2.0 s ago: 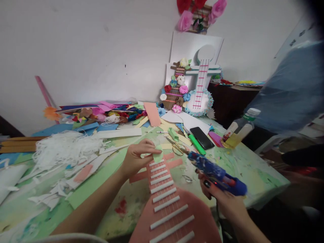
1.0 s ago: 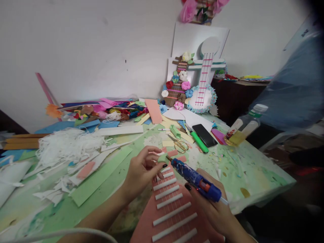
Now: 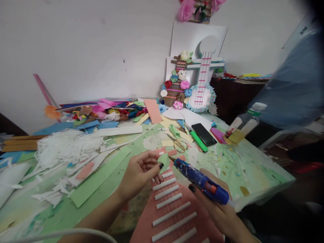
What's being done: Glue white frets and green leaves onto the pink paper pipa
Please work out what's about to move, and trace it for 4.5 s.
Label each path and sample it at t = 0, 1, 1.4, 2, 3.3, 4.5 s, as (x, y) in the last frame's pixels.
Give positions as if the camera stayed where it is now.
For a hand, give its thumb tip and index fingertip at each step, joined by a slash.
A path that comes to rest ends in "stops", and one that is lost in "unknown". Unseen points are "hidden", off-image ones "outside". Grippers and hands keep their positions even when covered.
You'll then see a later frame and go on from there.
blue hot glue gun: (200, 181) (203, 181) (203, 182) (199, 174) (237, 166) (243, 180)
small green paper leaf: (164, 162) (162, 164) (162, 166) (161, 173) (159, 163) (177, 154)
left hand: (165, 164)/(161, 160) (162, 165)/(161, 163) (161, 167)/(161, 164) (162, 170)/(163, 168) (158, 158)/(157, 160) (162, 155)/(161, 162)
right hand: (194, 187)/(197, 191) (198, 190)/(197, 178) (199, 194)/(198, 184) (198, 185)/(197, 189) (232, 174)/(239, 168) (182, 154)/(180, 156)

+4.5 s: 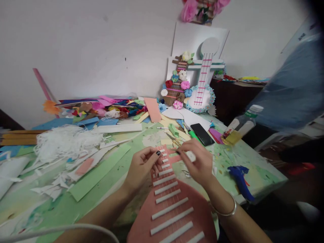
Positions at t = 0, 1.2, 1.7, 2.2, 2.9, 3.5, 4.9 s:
small green paper leaf: (176, 151) (178, 142) (166, 145) stops
left hand: (162, 152)/(161, 158) (161, 153)/(162, 146) (162, 154)/(161, 147) (160, 152)/(161, 152) (158, 148)/(161, 151) (158, 146)/(154, 155) (159, 147)/(159, 152)
right hand: (181, 152)/(179, 153) (179, 140)/(179, 142) (171, 140)/(171, 142) (171, 140)/(171, 144) (171, 141)/(172, 145) (170, 142)/(171, 146) (166, 149)/(168, 142)

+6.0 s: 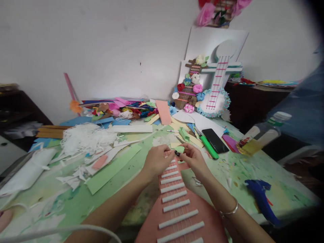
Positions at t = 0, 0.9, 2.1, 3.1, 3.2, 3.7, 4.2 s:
blue hot glue gun: (261, 196) (261, 196) (261, 196) (259, 190) (259, 192) (299, 199) (253, 172)
pink paper pipa with white frets: (178, 215) (178, 214) (179, 209) (184, 221) (184, 221) (184, 218) (187, 223)
small green paper leaf: (179, 150) (179, 149) (183, 151) (192, 166) (193, 166) (195, 167) (199, 171)
left hand: (173, 151)/(171, 155) (172, 145)/(166, 156) (175, 155)/(174, 156) (182, 172)/(185, 163) (183, 172)/(188, 166) (184, 173)/(191, 172) (186, 177)/(184, 174)
right hand: (178, 153)/(180, 148) (177, 152)/(180, 150) (182, 153)/(183, 150) (252, 184)/(273, 186) (253, 193)/(275, 197) (282, 202)/(282, 214) (259, 193)/(248, 174)

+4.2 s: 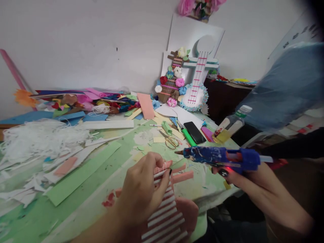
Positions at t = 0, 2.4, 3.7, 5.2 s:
blue hot glue gun: (223, 158) hidden (231, 167) (231, 167)
pink paper pipa with white frets: (164, 216) (162, 215) (161, 218) (151, 186)
small green paper leaf: (178, 163) (173, 159) (174, 158) (149, 133)
left hand: (165, 170)/(163, 168) (162, 164)/(157, 167) (165, 164)/(157, 168) (146, 133)/(144, 132)

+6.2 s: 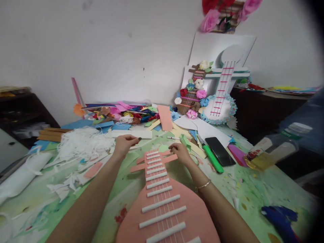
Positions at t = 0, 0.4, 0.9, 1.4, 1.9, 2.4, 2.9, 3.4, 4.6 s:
pink paper pipa with white frets: (163, 213) (162, 213) (171, 207) (212, 172) (196, 182) (177, 192) (175, 191) stops
small green paper leaf: (164, 148) (158, 149) (162, 143) (178, 135) (191, 128) (169, 133) (170, 134) stops
small green paper leaf: hidden hidden hidden (153, 159) (154, 152) (159, 130) (164, 134) (165, 135) (161, 134)
left hand: (141, 139)/(138, 140) (115, 143)/(113, 142) (101, 135)/(104, 135) (148, 157)/(149, 155) (151, 153)/(150, 154) (158, 128)/(160, 128) (162, 134)/(162, 133) (161, 134)/(164, 132) (163, 139)/(166, 135)
right hand: (172, 149)/(170, 148) (177, 174)/(173, 176) (185, 188)/(175, 177) (218, 158)/(212, 149) (210, 165)/(201, 155) (194, 178)/(183, 169) (194, 178)/(182, 169) (194, 179)/(182, 169) (194, 182)/(182, 175)

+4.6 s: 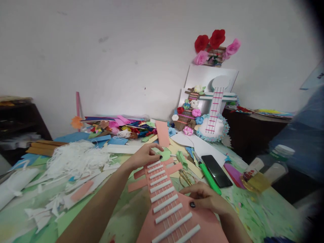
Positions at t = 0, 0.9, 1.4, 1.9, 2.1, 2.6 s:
blue hot glue gun: hidden hidden hidden hidden (234, 192) (222, 195)
small green paper leaf: (166, 155) (166, 161) (166, 161) (166, 161) hidden hidden
small green paper leaf: (158, 153) (161, 159) (161, 156) (164, 151) (172, 157) (175, 162)
left hand: (160, 157)/(163, 153) (163, 162)/(164, 161) (162, 159)/(161, 162) (164, 155)/(167, 157) (167, 164)/(174, 165) (169, 169)/(176, 165)

